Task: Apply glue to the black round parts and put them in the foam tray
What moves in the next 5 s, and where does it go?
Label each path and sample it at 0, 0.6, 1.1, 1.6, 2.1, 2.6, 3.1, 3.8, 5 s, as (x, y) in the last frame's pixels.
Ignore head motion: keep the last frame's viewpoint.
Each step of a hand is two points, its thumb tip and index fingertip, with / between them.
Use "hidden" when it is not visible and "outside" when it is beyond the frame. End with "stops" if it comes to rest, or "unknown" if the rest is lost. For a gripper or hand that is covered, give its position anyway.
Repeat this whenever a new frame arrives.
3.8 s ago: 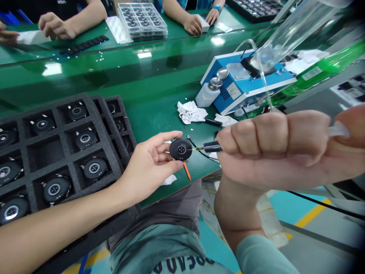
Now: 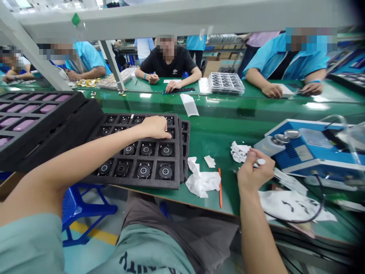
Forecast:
black round watch case: (170, 134) (198, 140) (209, 155) (211, 157) stops
glue syringe: (257, 163) (273, 153) (303, 149) (267, 154) (263, 153) stops
left hand: (172, 139)/(166, 134) (205, 143)/(201, 141) (214, 167)/(214, 149) (213, 169)/(216, 151) (213, 169)/(216, 151) (213, 168)/(217, 151) stops
right hand: (254, 154)/(250, 150) (278, 148)/(271, 145) (336, 142)/(317, 142) (317, 135)/(289, 174) (305, 134)/(283, 173) (303, 131)/(282, 172) (303, 131)/(282, 171) (305, 131)/(284, 172) (296, 129)/(284, 169)

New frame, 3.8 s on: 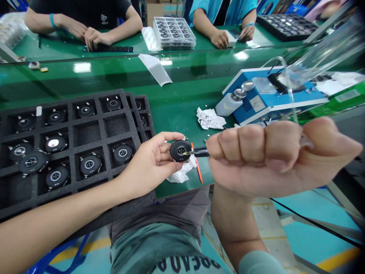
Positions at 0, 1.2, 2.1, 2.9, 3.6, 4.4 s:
right hand: (341, 105)/(281, 170) (329, 106)/(279, 163) (329, 108)/(281, 165) (331, 108)/(282, 164) (322, 111)/(284, 160) (338, 112)/(284, 160)

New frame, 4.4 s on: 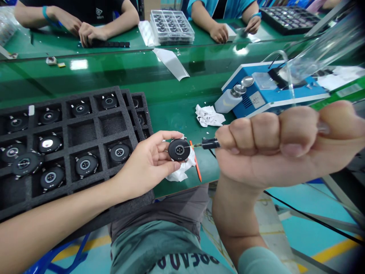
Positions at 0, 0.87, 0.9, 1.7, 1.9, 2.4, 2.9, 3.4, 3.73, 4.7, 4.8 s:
glue syringe: (261, 136) (261, 135) (261, 135) (261, 134) (262, 134) (260, 134) (257, 135) (255, 136) (256, 139) (260, 130) (261, 126)

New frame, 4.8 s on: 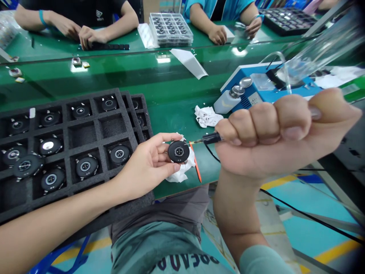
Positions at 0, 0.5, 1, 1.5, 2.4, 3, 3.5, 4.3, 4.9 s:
black round watch case: (179, 151) (178, 147) (181, 142) (189, 140) (199, 144) (199, 146) (199, 147) stops
glue syringe: (258, 126) (241, 94) (202, 129) stops
black cable with metal tip: (215, 157) (215, 157) (215, 157) (273, 171) (315, 179) (315, 160) (298, 154) (295, 155) (295, 156)
left hand: (186, 170)/(184, 141) (190, 163)/(180, 137) (193, 160)/(179, 131) (203, 159)/(187, 128) (210, 163)/(199, 134) (210, 163)/(200, 134) (211, 163)/(202, 135) (212, 166)/(203, 138) (212, 166)/(204, 137)
right hand: outside/(288, 140) (254, 76)/(242, 90) (233, 137)/(226, 120) (266, 159)/(263, 159) (275, 164)/(265, 156) (232, 153)/(232, 147) (230, 150)/(227, 147) (228, 150)/(223, 148) (227, 151)/(222, 149)

